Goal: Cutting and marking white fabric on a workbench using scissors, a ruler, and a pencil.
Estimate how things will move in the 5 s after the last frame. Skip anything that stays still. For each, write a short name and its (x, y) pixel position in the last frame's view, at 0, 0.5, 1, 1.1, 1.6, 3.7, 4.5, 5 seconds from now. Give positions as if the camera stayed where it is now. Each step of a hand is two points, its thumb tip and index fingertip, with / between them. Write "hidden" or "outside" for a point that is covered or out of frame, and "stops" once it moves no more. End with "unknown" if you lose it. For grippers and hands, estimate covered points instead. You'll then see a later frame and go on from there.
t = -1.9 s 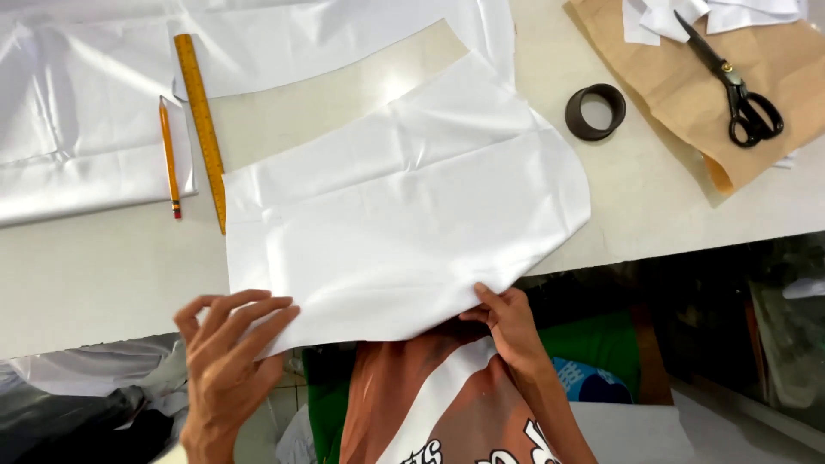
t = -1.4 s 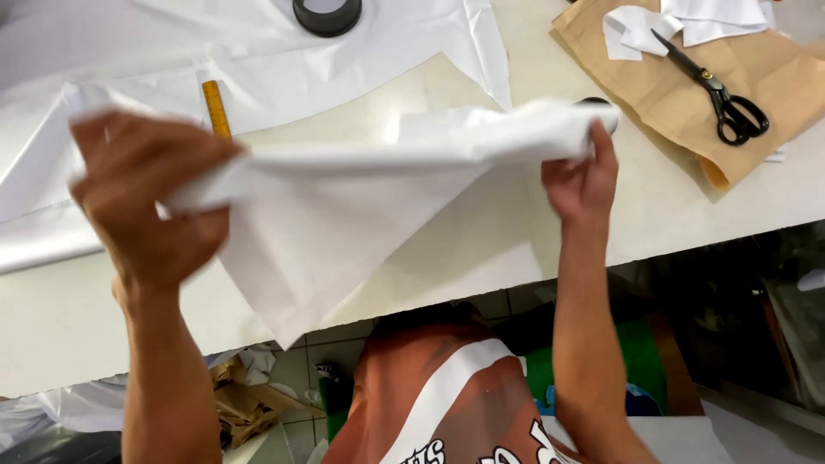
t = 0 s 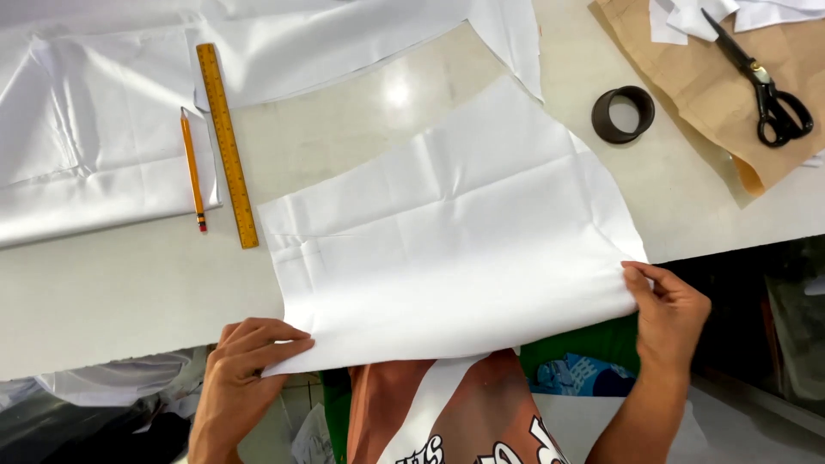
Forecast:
cut white fabric panel: (451, 245) (452, 255) (438, 206) (453, 206) (459, 206) (481, 213) (482, 214) outside
left hand: (290, 358)/(312, 340) (231, 301)/(258, 286) (137, 322)/(177, 281) (224, 316)/(250, 297) (310, 308)/(327, 300) (358, 268)/(384, 256) (388, 284)/(364, 269) (609, 319)/(588, 321)
right hand: (625, 266)/(629, 262) (682, 225)/(672, 207) outside (761, 205)/(756, 188) (616, 237)/(622, 230) (632, 228)/(654, 203) (547, 179)/(557, 192) outside

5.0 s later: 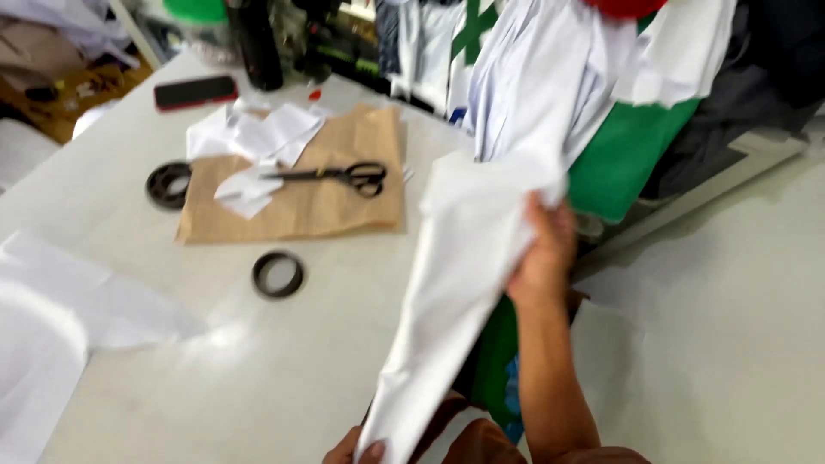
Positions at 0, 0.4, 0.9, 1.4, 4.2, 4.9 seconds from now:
cut white fabric panel: (458, 284) (725, 31) (664, 95) hidden hidden hidden
small dark ring weight: (277, 275) (277, 275) (277, 275) (277, 275) (259, 283) (264, 268)
left hand: (394, 418)/(393, 430) (598, 201)/(595, 181) (480, 310)/(479, 305) (459, 325)/(453, 316) outside outside
right hand: (526, 198)/(530, 182) outside outside unknown

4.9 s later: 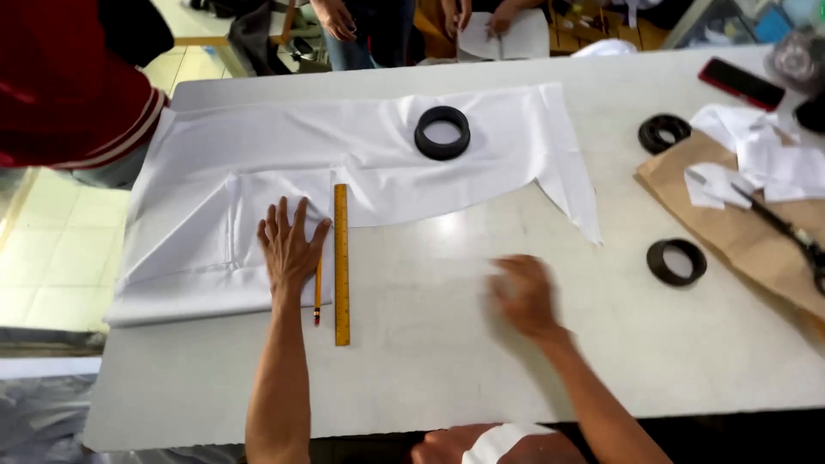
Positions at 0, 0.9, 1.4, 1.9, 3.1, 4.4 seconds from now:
large white fabric sheet: (316, 180) (316, 180) (316, 180) (316, 180) (316, 180) (343, 244)
yellow wooden ruler: (342, 264) (413, 272) (521, 316) (619, 338) hidden hidden
orange pencil: (318, 286) (421, 289) (478, 290) hidden hidden hidden
large black ring weight: (442, 133) (442, 133) (442, 133) (442, 133) (442, 136) (456, 147)
left hand: (326, 221)/(302, 203) (356, 224)/(322, 205) (360, 228)/(328, 211) (376, 226)/(329, 204) (379, 237)/(337, 223) (269, 389)/(265, 383)
right hand: (491, 278)/(492, 264) (345, 274)/(356, 239) (489, 307)/(470, 291) (596, 316)/(575, 288) (450, 154)/(458, 109) (405, 284)/(398, 266)

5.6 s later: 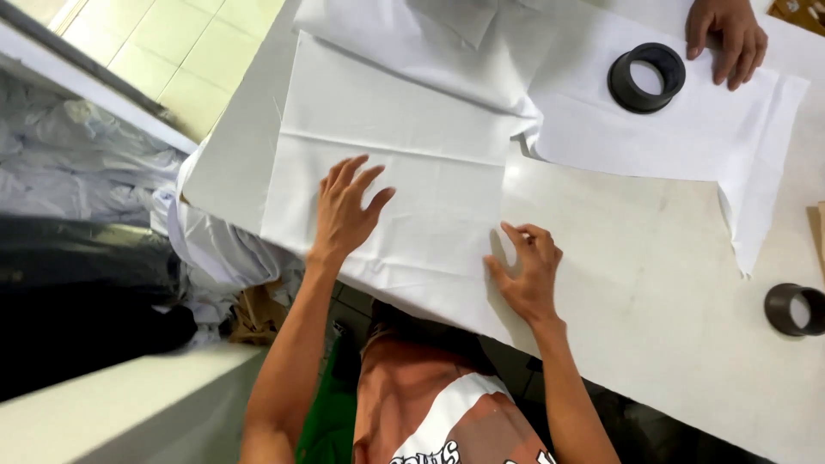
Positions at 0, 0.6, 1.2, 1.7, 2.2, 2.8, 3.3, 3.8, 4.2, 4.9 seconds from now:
large white fabric sheet: (464, 135) (453, 127) (447, 142) (416, 172) (394, 167) (432, 91) (429, 98) (426, 104) (426, 105) (426, 113)
left hand: (393, 192)/(382, 171) (402, 99)/(401, 73) (281, 264)/(278, 254) (218, 307)/(207, 286) (186, 274)/(175, 257) (293, 92)/(273, 69) (259, 173)/(238, 181) (248, 167)/(229, 166) (243, 170)/(228, 167) (239, 171)/(229, 168)
right hand: (484, 262)/(502, 230) (414, 315)/(435, 269) (417, 338)/(454, 324) (397, 337)/(398, 316) (405, 341)/(406, 333) (477, 159)/(486, 159) (444, 226)/(461, 242) (444, 241)/(449, 258) (446, 243)/(451, 255) (447, 238)/(451, 251)

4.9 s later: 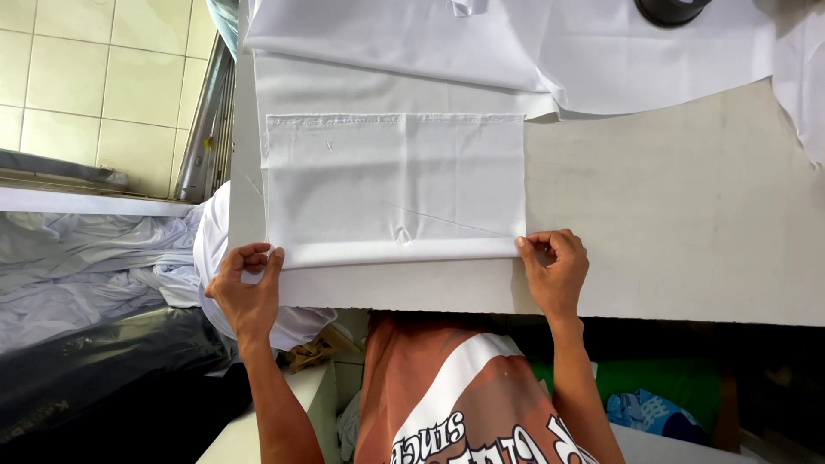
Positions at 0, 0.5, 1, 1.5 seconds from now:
large white fabric sheet: (451, 110) (450, 106) (455, 91) (453, 80)
left hand: (279, 251)/(268, 253) (275, 250)/(265, 251) (262, 229)/(250, 231) (267, 132)/(249, 122)
right hand: (520, 238)/(527, 249) (524, 232)/(529, 244) (508, 192)/(518, 182) (552, 131)/(569, 111)

